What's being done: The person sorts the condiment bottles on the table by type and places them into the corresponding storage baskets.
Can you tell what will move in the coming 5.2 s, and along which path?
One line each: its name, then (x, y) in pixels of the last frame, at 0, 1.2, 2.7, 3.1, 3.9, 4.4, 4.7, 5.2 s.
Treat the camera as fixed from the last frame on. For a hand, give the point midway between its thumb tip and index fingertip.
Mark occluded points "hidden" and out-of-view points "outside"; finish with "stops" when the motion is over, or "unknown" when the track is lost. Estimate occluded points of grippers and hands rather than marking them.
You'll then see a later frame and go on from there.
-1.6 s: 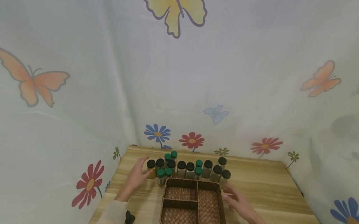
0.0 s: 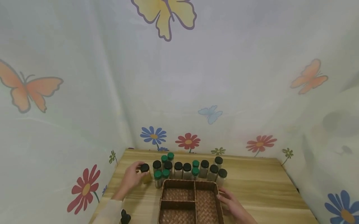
black-capped bottle of yellow spice: (146, 172) (172, 186) (168, 189) stops
green-capped spice bottle: (158, 179) hidden hidden (158, 178) (150, 178) (162, 200) (165, 211) (165, 210)
left hand: (144, 166) (171, 179) (166, 181) (157, 172) (150, 173) (162, 194) (166, 206) (166, 205)

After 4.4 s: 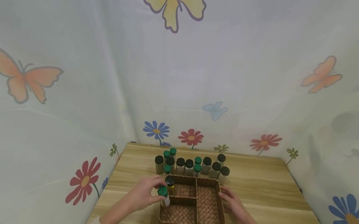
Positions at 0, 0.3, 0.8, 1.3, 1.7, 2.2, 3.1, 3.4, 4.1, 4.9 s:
green-capped spice bottle: (164, 195) (167, 207) stops
green-capped spice bottle: (168, 171) (168, 171) (168, 171) (168, 171) (168, 171) (168, 170) (160, 167) (167, 172) (178, 204) (177, 204)
left hand: (164, 190) (168, 202) (167, 201) (168, 194) (162, 168) (165, 168) (159, 163) (166, 167) (179, 199) (178, 201)

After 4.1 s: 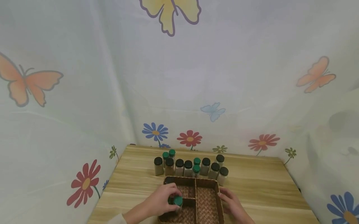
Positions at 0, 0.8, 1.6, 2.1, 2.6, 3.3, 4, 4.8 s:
black-capped bottle of greenish spice: (159, 166) (159, 166) (159, 166) (159, 165) (157, 165) (170, 163) (180, 175) (179, 184)
left hand: (178, 199) (177, 201) (161, 161) (157, 159) (157, 159) (168, 157) (177, 169) (179, 178)

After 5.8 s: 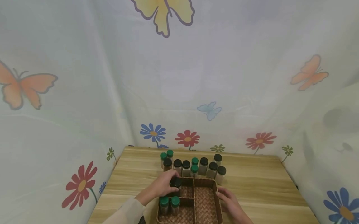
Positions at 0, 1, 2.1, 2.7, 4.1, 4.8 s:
black-capped bottle of brown spice: (168, 165) (168, 165) (168, 167) (166, 163) (188, 186) (188, 186)
left hand: (176, 181) (168, 162) (168, 163) (166, 157) (189, 183) (188, 183)

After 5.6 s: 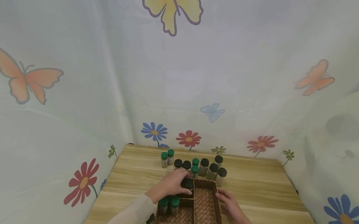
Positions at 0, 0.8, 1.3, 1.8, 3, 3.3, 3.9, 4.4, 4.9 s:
green-capped spice bottle: (164, 159) (164, 159) (165, 159) (167, 163) (176, 169) (183, 179) (189, 201) (186, 206) (186, 207)
left hand: (187, 182) (165, 154) (164, 153) (165, 157) (175, 164) (182, 174) (189, 195) (187, 201) (187, 202)

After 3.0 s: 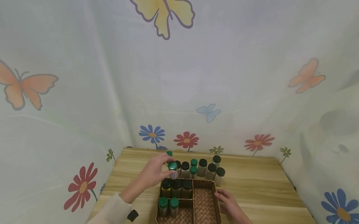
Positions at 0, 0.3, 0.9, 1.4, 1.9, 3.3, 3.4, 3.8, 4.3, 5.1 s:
green-capped spice bottle: (173, 170) (180, 179) (187, 201) (185, 207) stops
left hand: (173, 166) (180, 175) (188, 196) (186, 202) (186, 202) (185, 203) (185, 204) (186, 202) (177, 167) (169, 151)

